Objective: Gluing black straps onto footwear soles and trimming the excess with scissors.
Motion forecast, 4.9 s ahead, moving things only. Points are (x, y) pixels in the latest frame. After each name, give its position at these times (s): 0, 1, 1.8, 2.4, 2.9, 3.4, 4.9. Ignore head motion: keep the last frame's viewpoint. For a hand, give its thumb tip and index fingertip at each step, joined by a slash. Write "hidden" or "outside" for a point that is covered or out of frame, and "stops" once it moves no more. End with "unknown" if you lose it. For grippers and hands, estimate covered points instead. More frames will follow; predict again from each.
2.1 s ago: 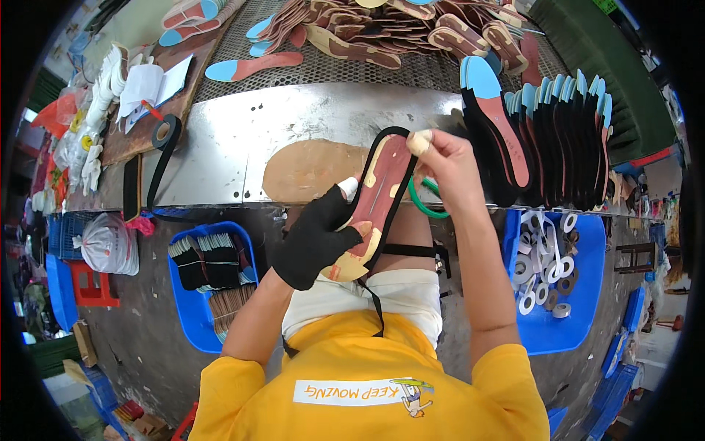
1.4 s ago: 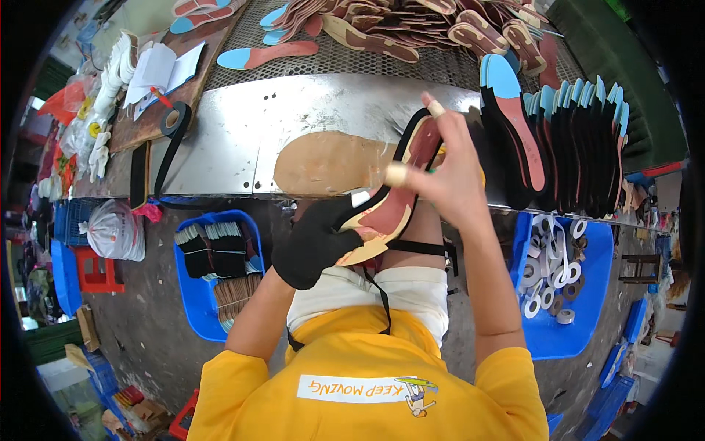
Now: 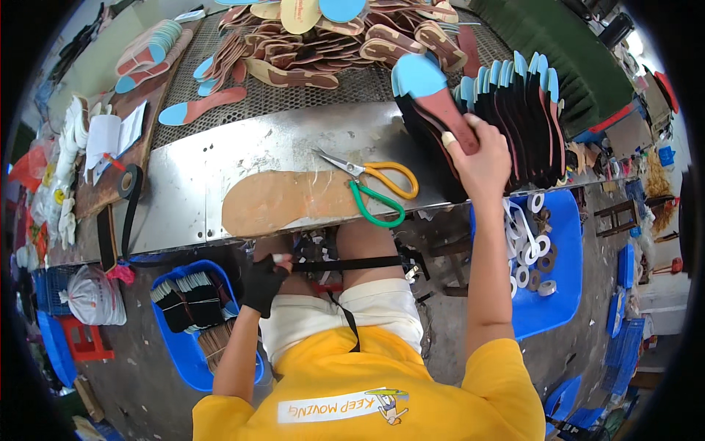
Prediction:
long black strap: (342, 265) (274, 291) (355, 261) stops
stack of pink and blue insoles: (220, 61) (220, 61) (214, 63) (199, 61) (223, 126) stops
left hand: (281, 270)/(283, 258) (241, 310)/(239, 296) (208, 78)/(225, 86) (189, 66)/(198, 66) (209, 152)/(203, 147) (212, 168)/(208, 155) (187, 184)/(204, 169)
right hand: (448, 139)/(468, 119) (266, 309)/(255, 286) (318, 186)/(316, 175) (317, 184)/(315, 176) (318, 175)/(314, 169) (223, 180)/(239, 135) (274, 134)/(282, 115)

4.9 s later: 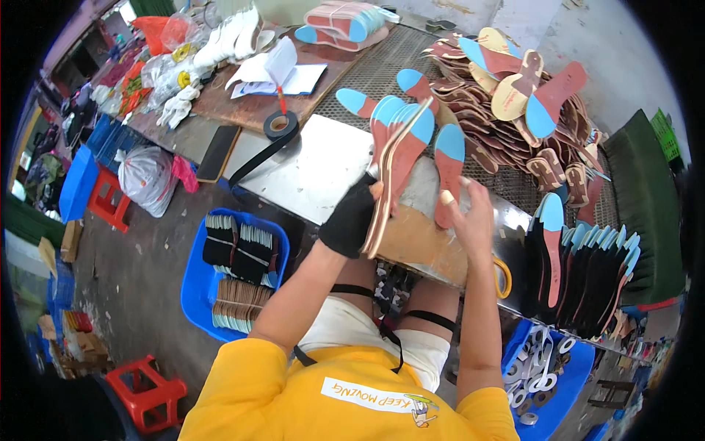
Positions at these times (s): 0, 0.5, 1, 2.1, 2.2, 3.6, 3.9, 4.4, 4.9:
long black strap: (427, 318) (427, 318) (427, 318) (427, 318) (427, 318) (375, 301) (387, 313) (388, 301) (418, 311)
pink and blue insole: (399, 168) (437, 192) (428, 201) (437, 170) (437, 170) (431, 178) stops
left hand: (373, 185)/(388, 182) (430, 152)/(438, 117) (419, 183)/(433, 167) (429, 203)/(434, 178) (427, 211)/(433, 189) (361, 306)/(365, 296) (370, 316)/(374, 301) (362, 315)/(362, 294) (382, 306)/(398, 283)
right hand: (449, 191)/(460, 180) (461, 163)/(464, 157) (454, 177)/(446, 169) (454, 228)/(460, 227) (454, 227)/(459, 227) (452, 246)/(455, 241) (424, 327)/(424, 320) (402, 326)/(407, 295) (426, 330)/(431, 327)

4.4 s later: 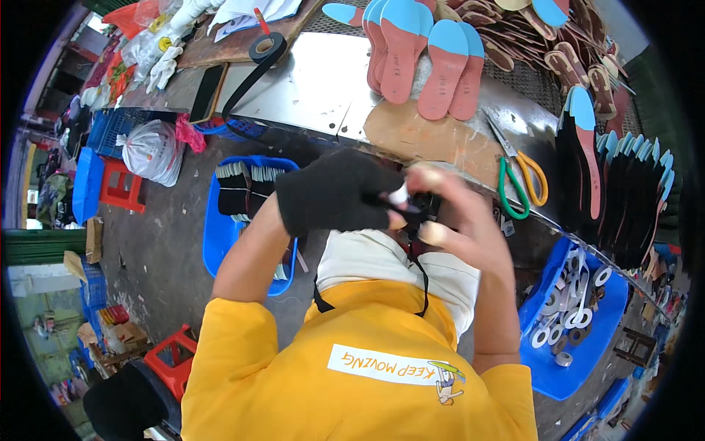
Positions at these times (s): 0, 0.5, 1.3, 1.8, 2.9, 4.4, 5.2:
long black strap: (410, 213) (445, 226) (443, 203) (446, 196) (409, 268) (448, 266) (578, 360)
left hand: (376, 222)/(374, 197) (400, 205)/(416, 175) (454, 227)/(452, 198) (441, 205)/(447, 193) (180, 219)/(185, 218) (426, 268)/(433, 264) (469, 234)/(467, 221)
right hand: (427, 231)/(430, 190) (458, 238)/(463, 234) (471, 213)/(475, 199) (459, 212)/(465, 193) (614, 319)/(616, 313) (475, 276)/(480, 264) unknown

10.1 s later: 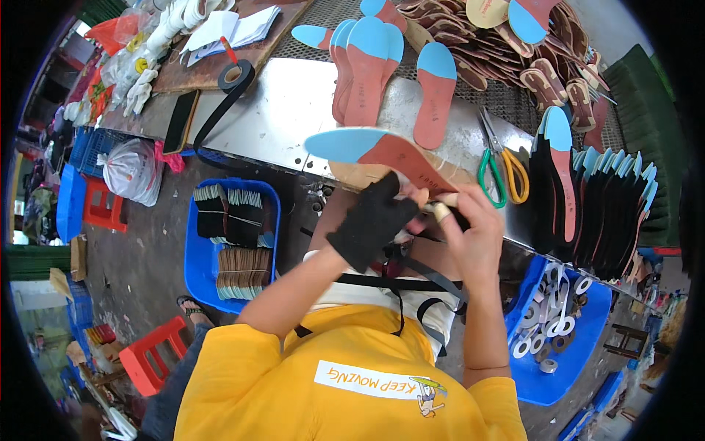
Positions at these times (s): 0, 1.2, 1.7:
long black strap: (438, 209) (413, 154) (433, 203)
pink and blue insole: (388, 154) (402, 170) (419, 177)
left hand: (418, 209)/(413, 193) (388, 162)/(381, 145) (382, 160)/(396, 145)
right hand: (442, 212)/(444, 201) (410, 154)/(412, 143) (414, 155)/(417, 156)

